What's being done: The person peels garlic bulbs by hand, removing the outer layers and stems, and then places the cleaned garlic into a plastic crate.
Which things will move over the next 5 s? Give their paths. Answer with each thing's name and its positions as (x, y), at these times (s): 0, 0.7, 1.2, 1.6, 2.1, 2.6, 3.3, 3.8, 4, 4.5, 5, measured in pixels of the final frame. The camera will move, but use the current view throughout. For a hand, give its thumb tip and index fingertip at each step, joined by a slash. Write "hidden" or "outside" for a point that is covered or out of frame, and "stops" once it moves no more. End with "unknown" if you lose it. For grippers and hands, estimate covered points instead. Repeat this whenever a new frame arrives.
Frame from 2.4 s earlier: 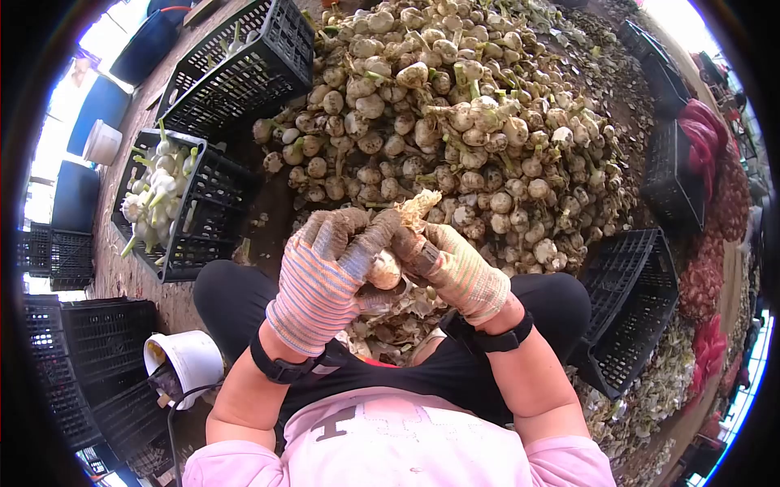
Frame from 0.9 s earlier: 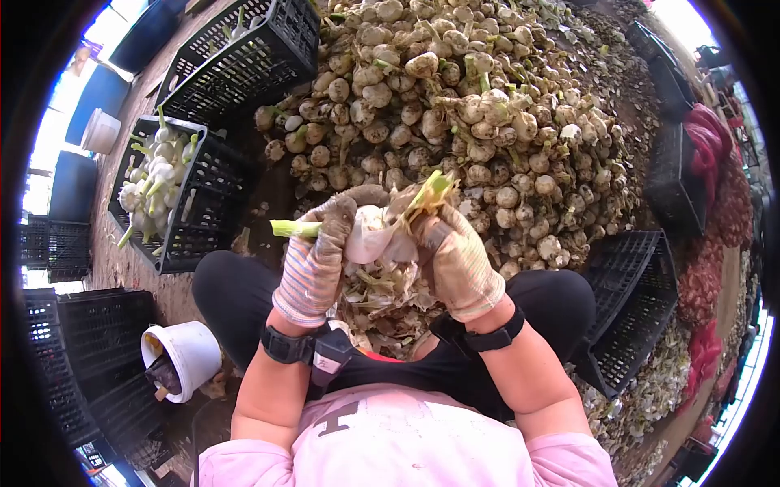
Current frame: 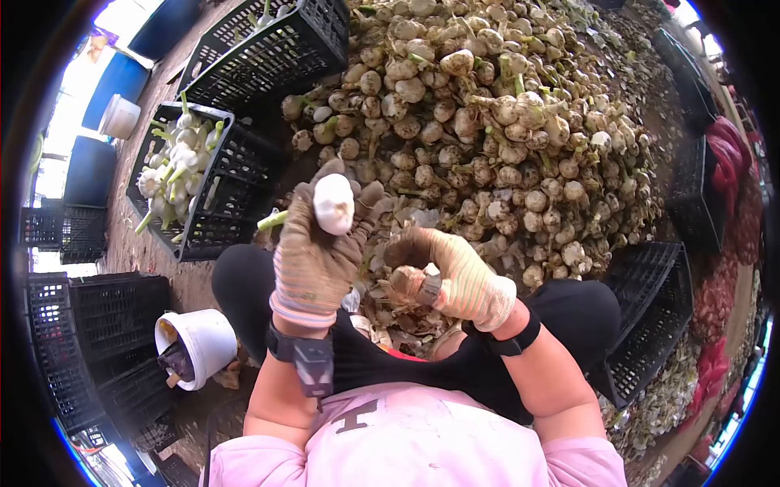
garlic bulb with stem: hidden hidden (448, 203) (444, 234) (417, 249) (396, 241) (392, 261) (405, 275) (404, 278) (351, 218) (386, 213)
left hand: (299, 186)/(337, 169) (440, 171)/(443, 170) (453, 199)/(457, 194) (470, 219)/(469, 164) (408, 226)/(430, 198) (359, 180)/(440, 197) (373, 229)/(415, 200) (438, 260)/(452, 220) (412, 244)/(444, 222) (304, 186)/(359, 164) (361, 192)/(382, 172)
right hand: (394, 284)/(388, 260) (403, 317)/(414, 291) (491, 224)/(502, 199) (437, 251)/(435, 239) (460, 238)/(436, 223) (489, 261)/(447, 228) (484, 206)/(478, 175) (419, 287)/(420, 272) (432, 288)/(418, 287) (477, 221)/(460, 228) (410, 258)/(414, 235)

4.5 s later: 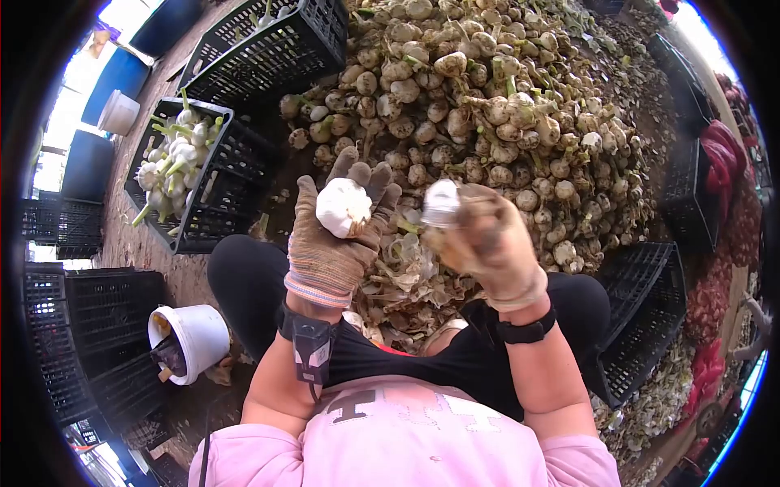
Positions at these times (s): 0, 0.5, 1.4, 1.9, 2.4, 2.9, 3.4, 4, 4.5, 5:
garlic bulb with stem: (344, 207) (377, 200) (403, 230) (327, 186) hidden hidden hidden hidden hidden hidden
garlic bulb with stem: hidden hidden hidden hidden hidden (451, 192) (444, 220) (429, 227) (412, 230) (425, 215)
left hand: (300, 175)/(352, 155) (353, 179)/(374, 163) (367, 212)/(375, 188) (283, 175)/(300, 163) (452, 173)/(450, 167) (461, 184)/(461, 175) (466, 248)/(474, 177) (456, 250)/(451, 195) (424, 203)/(429, 176) (405, 187)/(415, 186)
right hand: (465, 210)/(448, 217) (399, 244)/(404, 224) (453, 216)/(420, 227) (422, 272)/(432, 279) (432, 265)/(403, 244) (486, 226)/(499, 193) (456, 227)/(457, 210) (475, 228)/(448, 223) (468, 240)/(439, 213) (481, 217)/(462, 199)

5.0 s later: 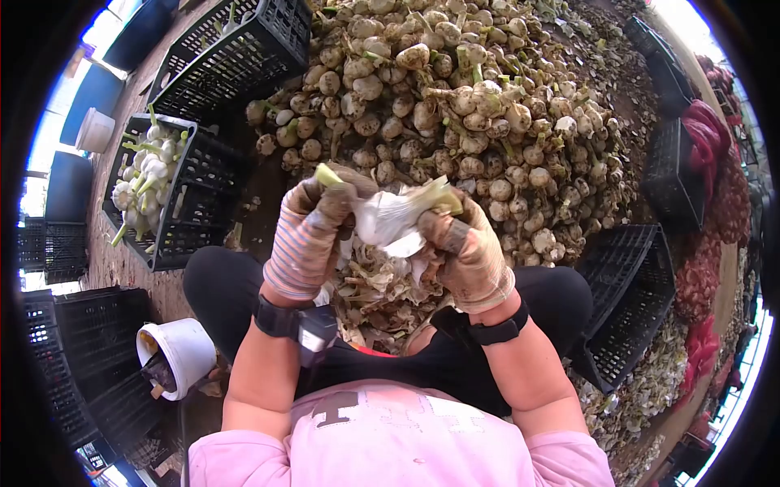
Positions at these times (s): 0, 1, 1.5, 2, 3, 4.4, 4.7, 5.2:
garlic bulb with stem: (375, 219) (355, 244) (329, 200) (315, 171) hidden hidden hidden hidden
garlic bulb with stem: hidden hidden hidden hidden (426, 194) (404, 205) (388, 226) (376, 225)
left hand: (351, 192)/(366, 189) (369, 236)/(373, 209) (303, 181)/(321, 172) (288, 173)/(293, 164) (431, 194)/(438, 187) (408, 237)/(421, 164) (417, 262)/(406, 187) (398, 238)/(387, 157)
right hand: (435, 216)/(414, 199) (372, 254)/(370, 255) (407, 228)/(389, 220) (386, 288)/(363, 256) (471, 209)/(481, 177) (433, 198)/(419, 181) (433, 224)/(414, 200) (431, 216)/(408, 189)

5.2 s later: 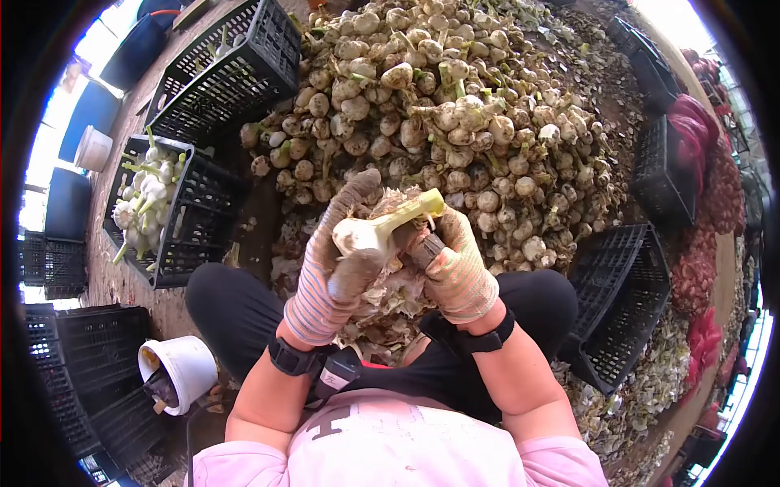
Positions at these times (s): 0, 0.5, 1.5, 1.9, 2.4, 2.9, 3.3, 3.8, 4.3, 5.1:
garlic bulb with stem: (360, 240) (358, 230) (337, 244) (328, 243) (349, 261) (335, 215) (351, 246) (348, 242) (330, 245) (350, 237)
left hand: (377, 250)/(369, 177) (339, 207)/(343, 185) (338, 233)/(344, 213) (327, 236)/(335, 215) (360, 262)/(361, 242) (293, 209)/(323, 199) (317, 227)/(340, 214) (344, 255)/(343, 219) (324, 259)/(328, 239) (328, 254)/(327, 223)
right hand: (409, 229)/(389, 205) (407, 235)/(382, 216) (373, 285)/(374, 259) (400, 237)/(377, 218) (365, 274)/(372, 262) (418, 310)/(391, 294) (376, 242)/(371, 225) (371, 256)/(366, 245) (376, 239)/(379, 237) (390, 219)/(386, 206)

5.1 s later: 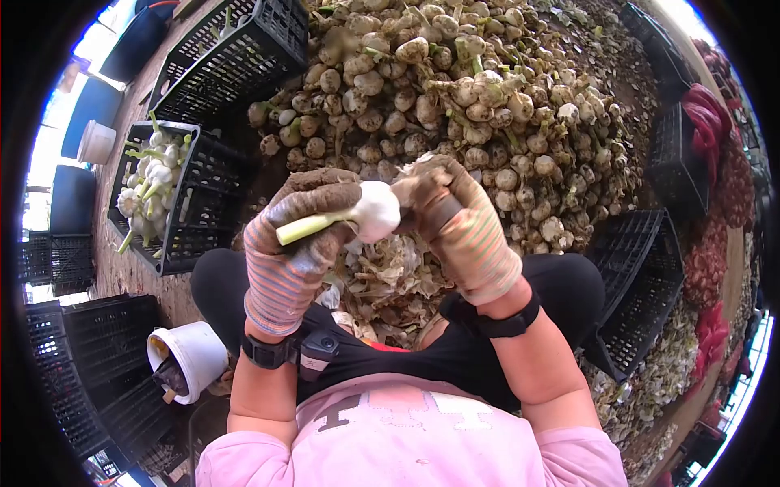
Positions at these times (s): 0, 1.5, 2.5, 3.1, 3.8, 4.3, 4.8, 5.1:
garlic bulb with stem: (374, 211) (237, 160) hidden hidden hidden hidden hidden hidden
garlic bulb with stem: hidden hidden (466, 141) (424, 193) (410, 193) (414, 170) (299, 200) (289, 186)
left hand: (349, 230)/(348, 195) (217, 164)/(231, 153) (473, 122)/(501, 94) (448, 231)/(439, 141) (428, 201)/(413, 135) (415, 190)/(405, 142) (270, 156)/(312, 116) (259, 160)/(292, 134)
right hand: (417, 192)/(411, 178) (409, 209)/(397, 185) (455, 175)/(472, 141) (466, 177)/(438, 163) (458, 191)/(431, 169) (439, 206)/(421, 197) (476, 238)/(449, 227) (434, 236)/(426, 190)

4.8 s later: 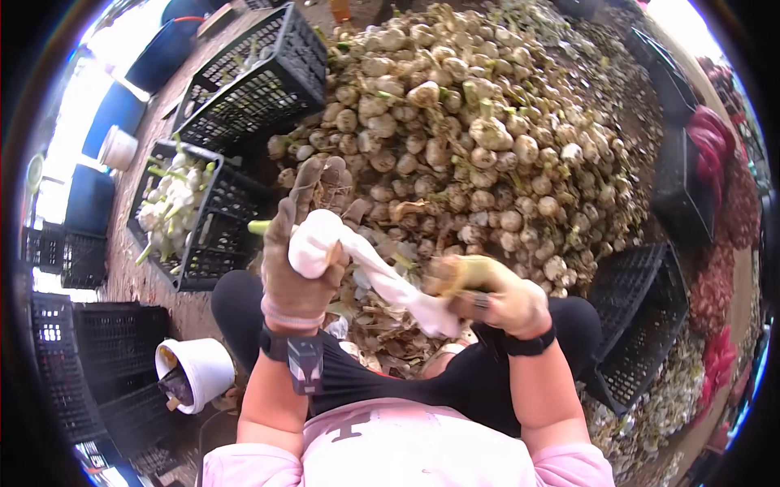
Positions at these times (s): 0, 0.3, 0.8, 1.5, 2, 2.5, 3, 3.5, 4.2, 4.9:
garlic bulb with stem: (314, 243) (306, 226) (378, 249) (370, 250) hidden hidden hidden hidden hidden hidden
garlic bulb with stem: hidden hidden hidden hidden hidden (445, 204) (407, 260) (386, 274) (378, 265) (366, 239)
left hand: (290, 204)/(327, 168) (280, 202)/(310, 180) (348, 210)/(378, 196) (344, 226)/(366, 223) (450, 213)/(453, 203) (447, 206)/(451, 189) (410, 280)/(423, 223) (410, 299)/(386, 231) (391, 265)/(388, 249) (332, 227)/(350, 226)
right hand: (469, 282)/(446, 271) (432, 279)/(428, 236) (416, 263)/(402, 255) (402, 244)/(403, 226) (403, 303)/(416, 302) (463, 240)/(454, 226) (442, 237)/(422, 237) (422, 264)/(407, 243) (424, 248)/(410, 241) (396, 277)/(391, 228)

